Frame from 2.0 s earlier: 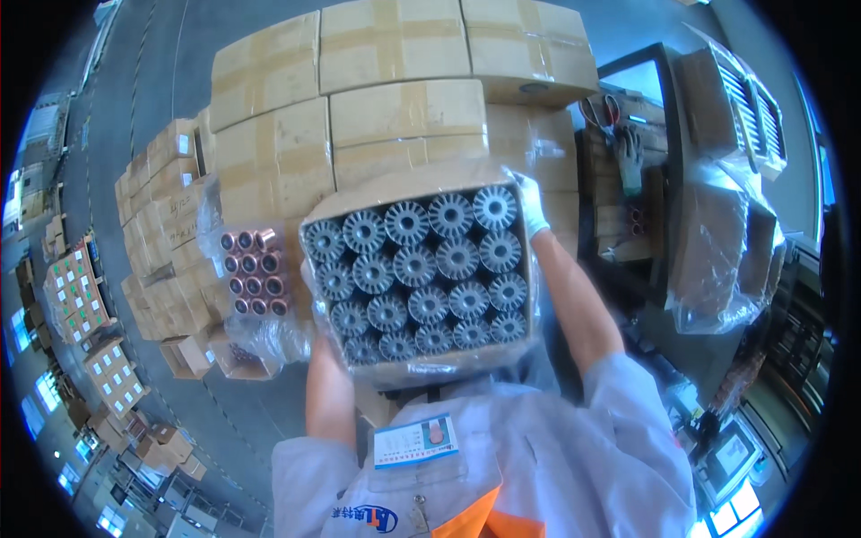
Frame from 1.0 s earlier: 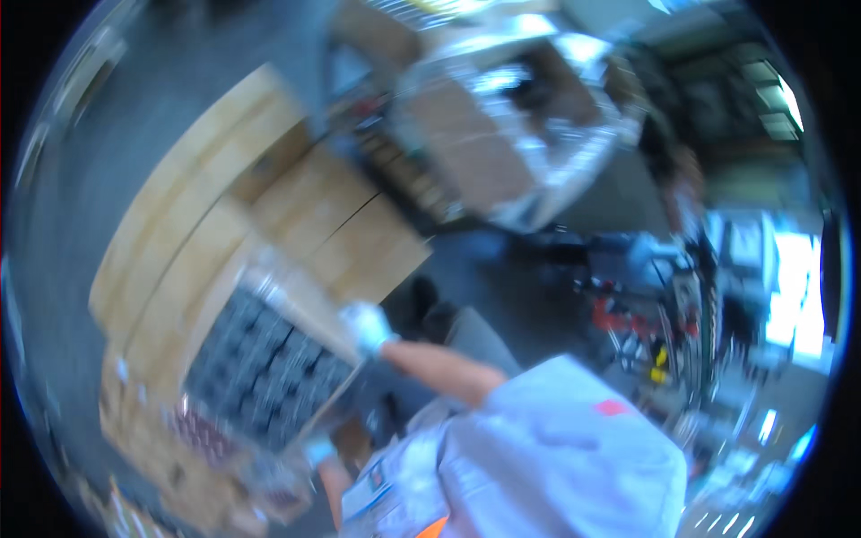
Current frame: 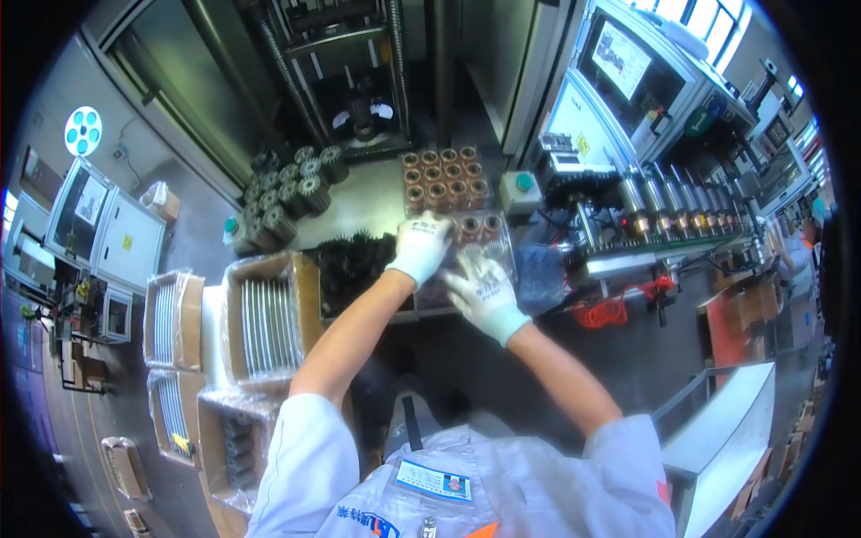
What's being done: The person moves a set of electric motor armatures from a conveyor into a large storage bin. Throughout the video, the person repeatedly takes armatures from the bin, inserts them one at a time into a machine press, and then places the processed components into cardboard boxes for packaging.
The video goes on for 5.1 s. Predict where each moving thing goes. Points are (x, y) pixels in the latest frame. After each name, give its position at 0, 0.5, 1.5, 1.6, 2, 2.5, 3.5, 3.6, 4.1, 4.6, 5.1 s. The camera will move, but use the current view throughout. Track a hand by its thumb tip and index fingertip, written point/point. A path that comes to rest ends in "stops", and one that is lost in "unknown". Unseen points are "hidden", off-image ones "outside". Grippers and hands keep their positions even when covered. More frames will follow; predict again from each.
assembled motor armature: (361, 114) (366, 112) (633, 202) (634, 208) (619, 210) hidden hidden hidden hidden hidden hidden
copper commutator ring: (439, 226) (343, 207) (360, 131) (356, 133) (371, 129) (362, 129) hidden hidden hidden hidden hidden
black star-shaped end insulator: hidden hidden hidden hidden hidden (362, 252) (362, 80) (352, 80) (355, 99) hidden hidden
slotted steel rotor core: hidden hidden hidden hidden hidden (255, 241) (289, 208) (294, 194) (324, 108) (355, 78) (362, 105)
black star-shaped end insulator: hidden hidden hidden hidden hidden hidden (357, 216) (357, 216) (357, 216) (365, 211) (375, 197)
left hand: (447, 242)/(445, 230) (341, 209)/(348, 212) (363, 135)/(359, 130) (359, 134)/(355, 128) (379, 144)/(369, 129) (239, 235)/(235, 223) (290, 224)/(275, 211) (294, 213)/(277, 201) (329, 119)/(314, 111) (359, 83)/(348, 71) (364, 108)/(357, 97)
right hand: (454, 297)/(445, 274) (364, 133)/(390, 105) (617, 203)/(639, 197) (620, 207)/(641, 200) (617, 208)/(627, 185) (360, 257)/(361, 248) (369, 81)/(361, 71) (363, 79)/(355, 70) (371, 121)/(374, 112) (374, 244)/(368, 243) (387, 223)/(370, 208)

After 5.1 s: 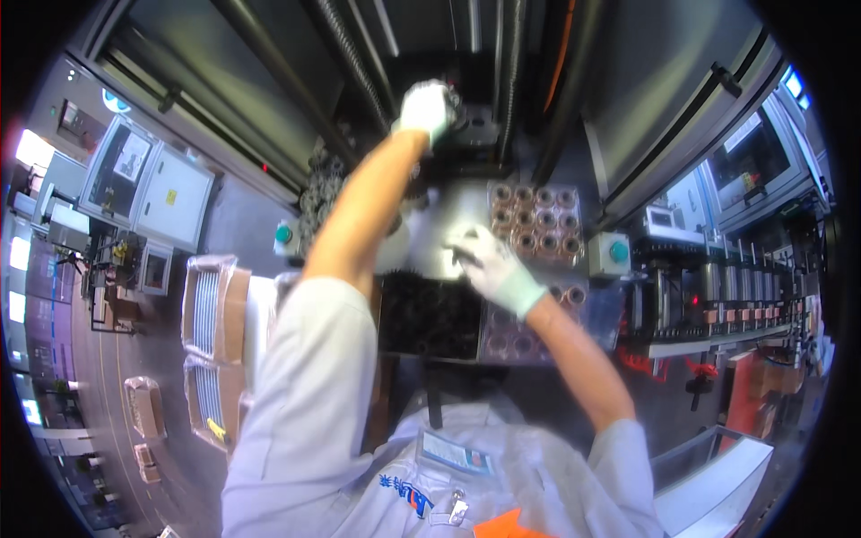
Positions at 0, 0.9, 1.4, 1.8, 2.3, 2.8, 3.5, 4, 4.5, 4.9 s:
black star-shaped end insulator: (460, 253) (440, 120) (442, 84) (445, 95) (445, 95) (445, 95) (445, 95) hidden hidden hidden
steel shaft: hidden (316, 327) (320, 335) (398, 124) (417, 6) (430, 32) (430, 32) hidden hidden hidden
copper commutator ring: hidden hidden hidden hidden hidden hidden (546, 289) (388, 411) (314, 484) (316, 484)
pair of slotted steel rotor cores: hidden hidden hidden hidden hidden hidden hidden (251, 479) (263, 469) (268, 468)
left hand: (450, 110)/(442, 93) (330, 315)/(318, 300) (332, 354)/(332, 349) (403, 156)/(398, 147) (438, 5)/(437, 17) (494, 176)/(487, 147) (550, 301)/(543, 287) (392, 420)/(389, 410) (323, 487)/(314, 486) (329, 488)/(316, 487)
right hand: (466, 265)/(449, 246) (464, 127)/(459, 113) (465, 89)/(451, 69) (479, 112)/(463, 84) (598, 316)/(596, 299) (647, 258)/(653, 232) (556, 346)/(552, 328) (429, 381)/(405, 372) (284, 460)/(272, 456) (286, 460)/(279, 461)

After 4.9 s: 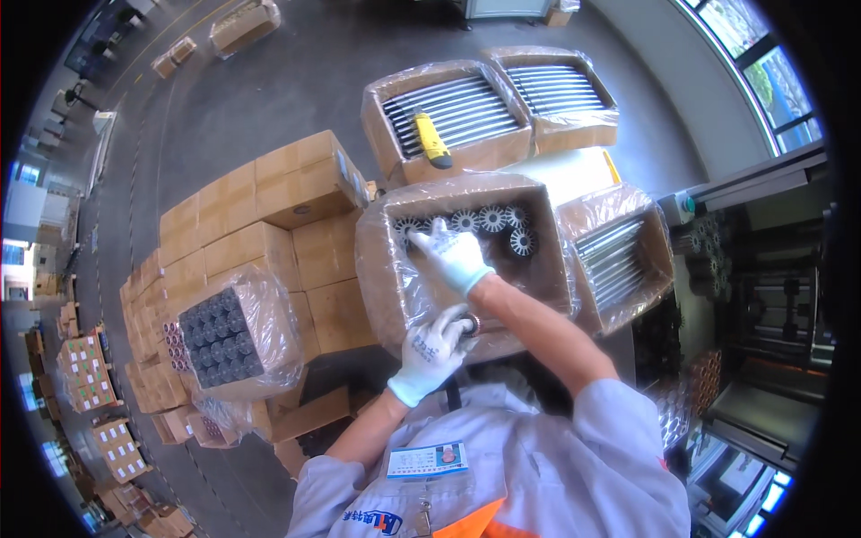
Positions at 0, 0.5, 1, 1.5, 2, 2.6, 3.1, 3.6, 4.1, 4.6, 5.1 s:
slotted steel rotor core: hidden hidden hidden hidden hidden hidden hidden (742, 300) (727, 325) (668, 489) (687, 469)
copper commutator ring: (468, 324) (468, 322) (461, 324) (467, 309) (624, 341) (678, 343) (686, 334) (706, 324) (739, 309) stops
pair of slotted steel rotor cores: (421, 235) (446, 249) (449, 263) (502, 242) (705, 294) (704, 270) stops
left hand: (471, 341)/(467, 327) (471, 340)/(464, 327) (458, 336)/(449, 327) (459, 315)/(455, 305) (606, 343)/(603, 324) (664, 345)/(662, 336) (672, 335)/(672, 330) (692, 319)/(690, 315) (727, 302)/(730, 295) (730, 297)/(733, 295) (725, 313)/(732, 299)
right hand: (428, 248)/(415, 237) (444, 262)/(440, 255) (453, 278)/(446, 271) (490, 272)/(485, 249) (684, 291)/(691, 276) (712, 297)/(724, 293) (732, 294)/(733, 308) (753, 288)/(751, 294) (738, 317)/(734, 309) (673, 477)/(670, 490) (684, 468)/(697, 468)

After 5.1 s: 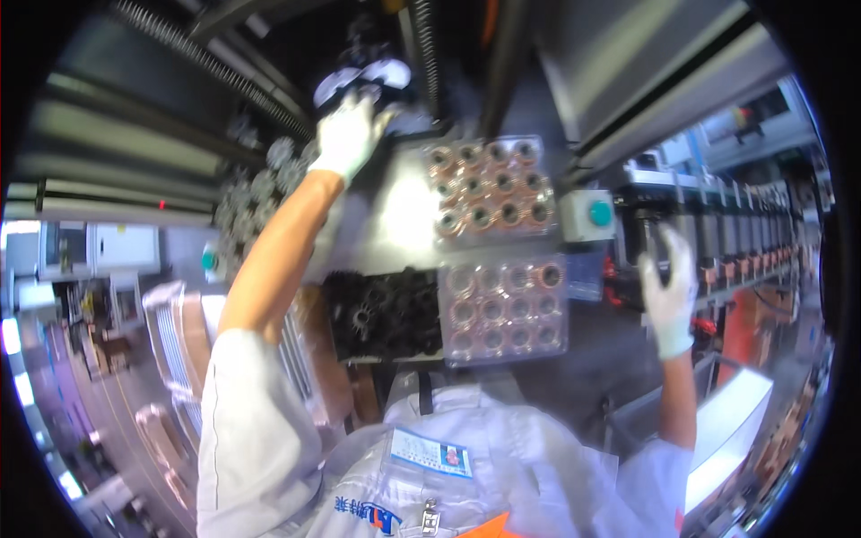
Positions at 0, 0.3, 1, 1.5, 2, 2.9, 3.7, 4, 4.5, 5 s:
copper commutator ring: (363, 97) (352, 104) (351, 111) (351, 111) hidden hidden hidden hidden hidden hidden
black star-shaped end insulator: hidden hidden hidden (356, 270) (385, 244) (371, 59) hidden hidden hidden hidden
slotted steel rotor core: hidden hidden (241, 274) (241, 274) (251, 256) (264, 202) (346, 45) (333, 72) (349, 73) (349, 73)
black star-shaped end insulator: hidden hidden hidden hidden hidden hidden hidden hidden (388, 234) (355, 56)
left hand: (388, 115)/(369, 96) (355, 126)/(345, 101) (214, 268)/(200, 236) (223, 284)/(216, 250) (290, 265)/(279, 239) (280, 224)/(254, 212) (348, 59)/(344, 42) (342, 90)/(322, 46) (292, 325)/(275, 313) (307, 360)/(301, 350)
right hand: (643, 260)/(659, 229) (411, 286)/(401, 272) (392, 192)/(385, 153) (358, 281)/(358, 253) (383, 250)/(376, 243) (384, 51)/(374, 34) (377, 291)/(369, 268) (380, 301)/(360, 281) (390, 253)/(381, 240) (372, 48)/(365, 34)

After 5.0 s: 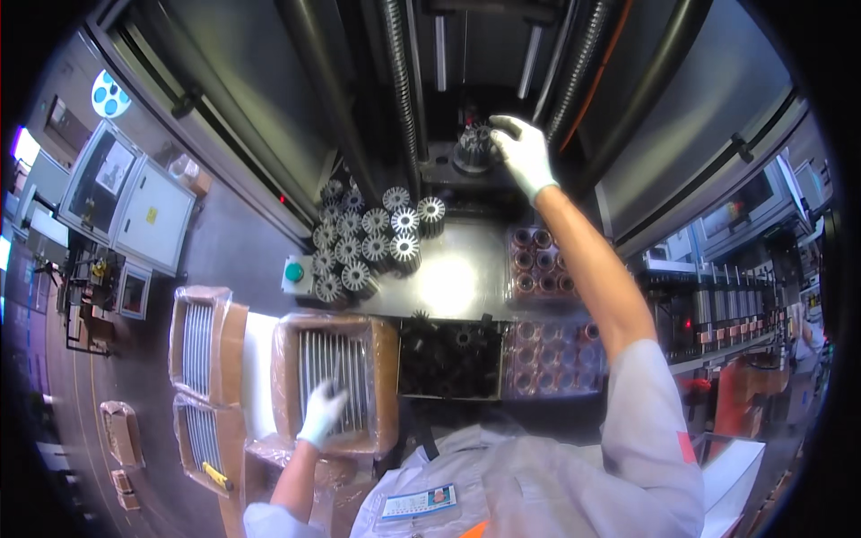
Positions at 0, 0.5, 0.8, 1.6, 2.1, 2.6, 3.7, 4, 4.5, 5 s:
steel shaft: (332, 381) (346, 296) (448, 99) (471, 56) (471, 56) hidden hidden hidden hidden hidden
left hand: (347, 394)/(338, 384) (365, 318)/(354, 309) (467, 134)/(465, 134) (484, 88)/(445, 52) (577, 411)/(585, 388) (576, 494)/(570, 468) (525, 520)/(509, 515) (521, 515)/(508, 511) (519, 518)/(507, 522) (509, 513)/(501, 516)
right hand: (494, 136)/(488, 122) (495, 156)/(473, 130) (523, 190)/(512, 160) (660, 281)/(664, 256) (632, 307)/(623, 292) (571, 498)/(576, 490) outside (524, 535)/(521, 537) (521, 529)/(517, 530) (515, 523)/(512, 523)

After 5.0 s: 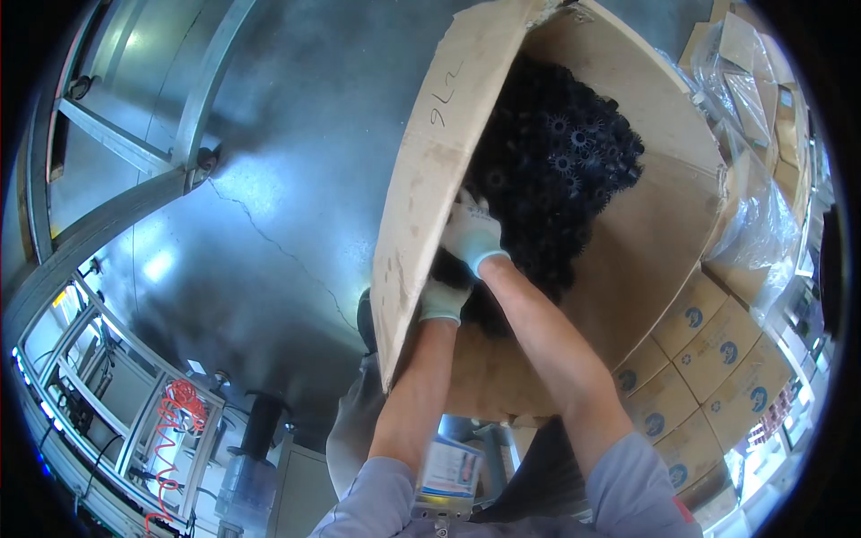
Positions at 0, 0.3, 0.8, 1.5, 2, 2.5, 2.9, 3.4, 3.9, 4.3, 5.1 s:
handful of black end insulators: (452, 266) (495, 287) (583, 412) outside outside outside stops
left hand: (422, 249)/(445, 232) (465, 258)/(485, 250) (533, 401)/(592, 381) unknown
right hand: (427, 233)/(436, 208) (487, 253)/(490, 234) (588, 423)/(585, 356) unknown

